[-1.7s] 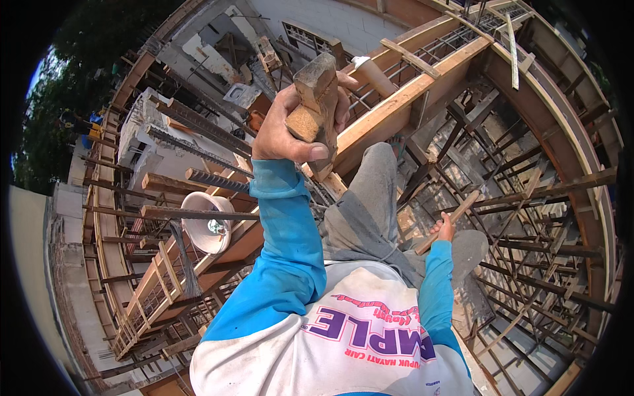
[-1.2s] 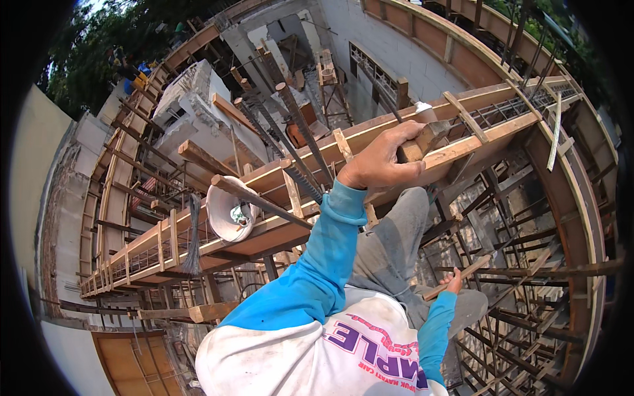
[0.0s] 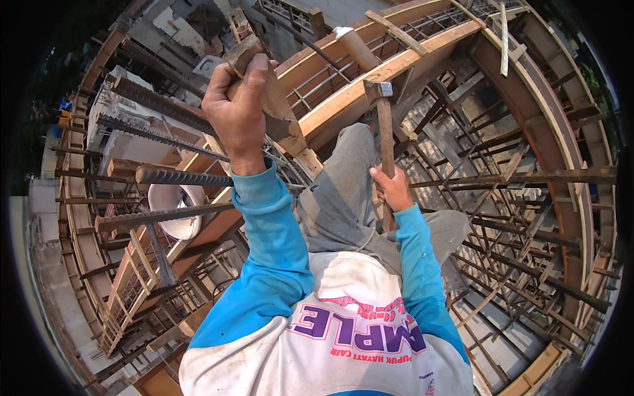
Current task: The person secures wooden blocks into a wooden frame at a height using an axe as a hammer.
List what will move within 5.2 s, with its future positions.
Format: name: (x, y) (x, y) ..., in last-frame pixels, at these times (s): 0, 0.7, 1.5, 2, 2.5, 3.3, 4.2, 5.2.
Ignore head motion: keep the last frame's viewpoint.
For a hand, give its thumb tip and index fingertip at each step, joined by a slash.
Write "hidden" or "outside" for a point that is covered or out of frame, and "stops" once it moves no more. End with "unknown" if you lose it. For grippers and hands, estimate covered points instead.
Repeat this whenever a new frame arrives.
wooden-handled axe: (386, 144) (346, 177) (324, 79) (321, 90) (309, 96) (366, 12) (394, 55) (456, 71)
tapered wooden blocks: (266, 94) (261, 96) (269, 114) (276, 117) (275, 118) (281, 115) (281, 132) (279, 132)
left hand: (261, 60)/(258, 59) (283, 68)/(249, 79) (296, 83)/(254, 90) (302, 89)/(263, 93) (298, 89)/(260, 92) (304, 90)/(267, 93) (304, 90)/(277, 96) (303, 91)/(276, 99)
right hand: (374, 171)/(378, 175) (334, 183)/(339, 184) (358, 144)/(376, 135) (346, 137)/(361, 124) (336, 141)/(355, 130) (362, 99)/(384, 96) (389, 102)/(402, 99) (426, 117)/(432, 114)

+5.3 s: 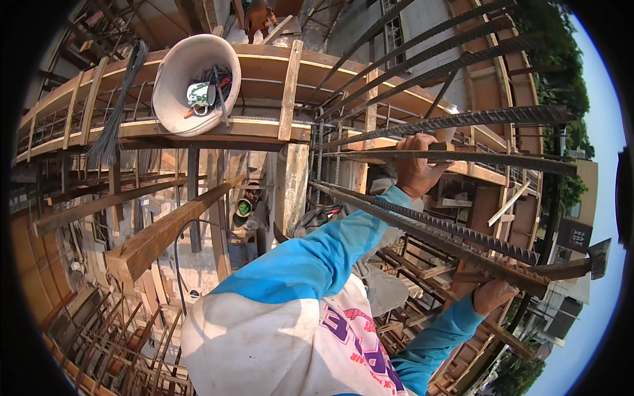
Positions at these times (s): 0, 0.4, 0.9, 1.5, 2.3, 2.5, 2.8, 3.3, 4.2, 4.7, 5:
wooden-handled axe: (540, 274) (469, 198) (448, 201) (468, 200) (449, 234) (426, 241) (414, 247) (408, 258) (351, 244) hidden hidden
tapered wooden blocks: (406, 154) (404, 152) (398, 154) (402, 157) (413, 152) (422, 142) (421, 137) (416, 141) (410, 150) (415, 153) (412, 154)
left hand: (455, 162)/(438, 142) (452, 162)/(436, 141) (447, 158)/(433, 142) (450, 165)/(436, 145) (442, 162)/(427, 140) (436, 155)/(417, 132) (436, 151)/(414, 127) (432, 145)/(418, 117) (419, 151)/(403, 130) (432, 166)/(405, 137) (430, 168)/(408, 140)
right hand: (510, 267)/(505, 259) (454, 242)/(456, 237) (441, 243)/(446, 250) (458, 236)/(457, 242) (428, 250)/(430, 249) (409, 248)/(410, 249) (396, 259)/(397, 259) (395, 263)/(395, 268) (352, 231)/(348, 235) (331, 202)/(328, 206) (324, 207)/(321, 211)

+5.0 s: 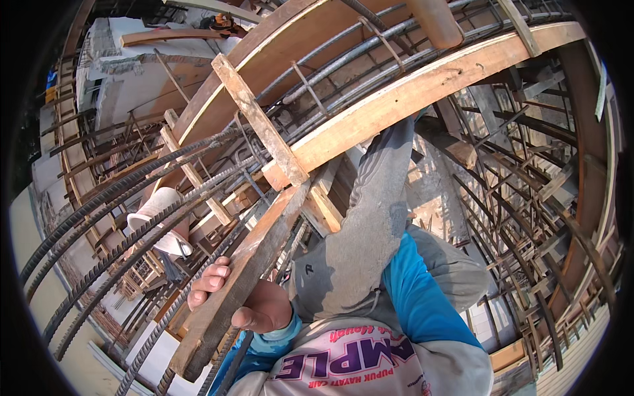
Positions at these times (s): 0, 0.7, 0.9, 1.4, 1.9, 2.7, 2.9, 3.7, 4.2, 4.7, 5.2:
wooden-handled axe: hidden hidden (404, 215) (422, 200) (429, 238) (434, 255) (432, 258) (417, 249) (434, 255) (425, 252) (419, 225)
tapered wooden blocks: (241, 277) (240, 279) (240, 287) (236, 268) (222, 276) (227, 272) (219, 270) (223, 290) (221, 279) (223, 293) (219, 287)
left hand: (244, 321)/(200, 291) (240, 317)/(201, 290) (244, 307)/(208, 284) (232, 289)/(194, 251) (248, 275)/(188, 244) (241, 265)/(197, 250) (227, 268)/(185, 255) (229, 291)/(190, 264) (226, 278)/(181, 253) (230, 298)/(198, 273) (217, 299)/(188, 261)
right hand: (368, 193)/(368, 197) (390, 201)/(389, 205) (393, 205)/(392, 209) (420, 197)/(415, 200) (424, 246)/(421, 242) (423, 265)/(423, 262) (420, 271)/(421, 266) (404, 267)/(407, 256) (421, 271)/(422, 261) (412, 273)/(415, 260) (387, 261)/(400, 234)

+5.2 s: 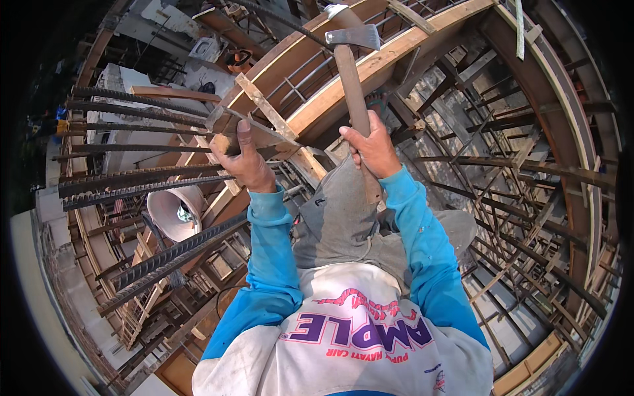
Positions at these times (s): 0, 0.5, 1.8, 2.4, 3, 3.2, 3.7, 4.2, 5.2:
wooden-handled axe: (356, 104) (301, 87) (389, 111) (431, 203) (421, 199) (416, 198) (429, 204) (438, 196) (415, 170)
tapered wooden blocks: (243, 134) (239, 136) (171, 85) (232, 103) (316, 64) (320, 48) (416, 62) (438, 92) (440, 118)
left hand: (244, 124)/(228, 122) (244, 136)/(225, 127) (123, 119)/(110, 94) (113, 153)/(121, 86) (250, 59)/(208, 42) (277, 18)/(245, 6) (409, 8)/outside (448, 61)/(425, 39) (471, 99)/(463, 86)
right hand: (344, 128)/(353, 124) (331, 105)/(325, 91) (399, 150)/(407, 130) (417, 221)/(420, 220) (408, 222)/(412, 214) (402, 223)/(406, 214) (415, 225)/(425, 218) (425, 222)/(426, 214) (404, 185)/(407, 180)

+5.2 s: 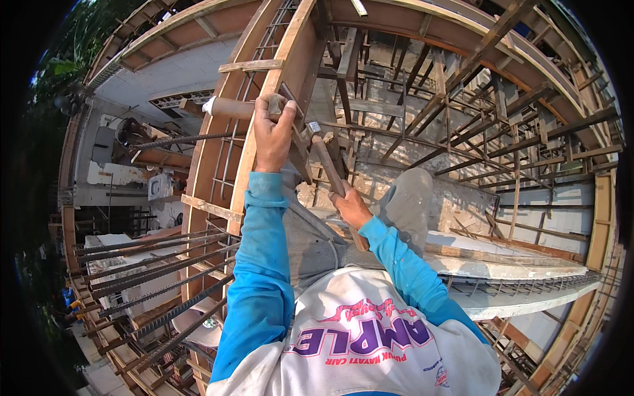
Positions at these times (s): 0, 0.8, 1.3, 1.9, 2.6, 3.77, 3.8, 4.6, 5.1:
wooden-handled axe: (333, 176) (329, 171) (330, 148) (328, 157) (403, 187) (417, 194) (409, 208) (320, 180) (260, 164)
tapered wooden blocks: (287, 134) (196, 133) (186, 146) (179, 161) (179, 160) (187, 163) (190, 159) (186, 166) (183, 170)
left hand: (293, 102)/(285, 99) (125, 120)/(144, 109) (148, 132)/(156, 117) (139, 166)/(126, 119) (136, 165)/(121, 119) (148, 167)/(139, 117) (151, 164)/(141, 113) (152, 173)/(141, 120) (148, 174)/(148, 128)
right hand: (332, 194)/(335, 188) (330, 195)/(332, 189) (323, 199)/(324, 192) (309, 222)/(312, 211) (286, 212)/(289, 199) (288, 221)/(295, 214) (287, 219)/(294, 213) (283, 210)/(292, 208) (284, 214)/(292, 201)

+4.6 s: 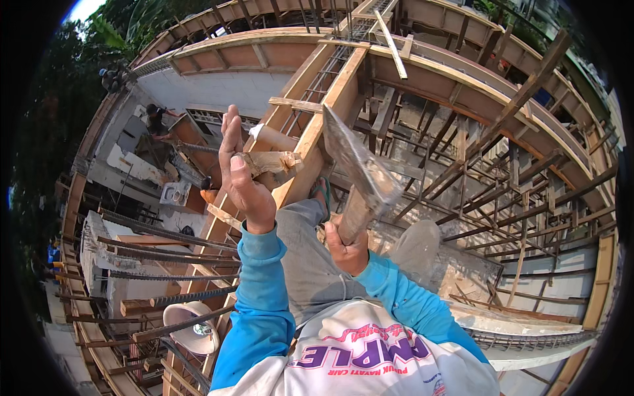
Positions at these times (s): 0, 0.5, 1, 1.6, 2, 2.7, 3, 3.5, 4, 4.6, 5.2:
wooden-handled axe: (357, 211) (307, 188) (302, 187) (466, 199) (312, 198) (306, 200) (328, 203) (311, 203) (307, 196) (313, 197) (390, 200)
tapered wooden blocks: (269, 165) (262, 168) (258, 152) (264, 156) (268, 163) (268, 172) (271, 171) (270, 171) (269, 166) (268, 161) (267, 173)
left hand: (241, 160)/(238, 117) (234, 160)/(240, 126) (211, 142)/(225, 133) (222, 144)/(233, 139) (233, 158)/(243, 154) (230, 167)/(238, 165) (228, 164)/(237, 161) (230, 170)/(236, 169) unknown
right hand: (322, 229)/(328, 230) (319, 234)/(327, 226) (317, 232)/(325, 222) (358, 209)/(367, 208) (311, 230)/(316, 231) (316, 226)/(323, 229) (320, 228)/(328, 232) (311, 227)/(315, 228) (309, 227)/(319, 229) (320, 219)/(326, 225) (317, 213)/(328, 213)

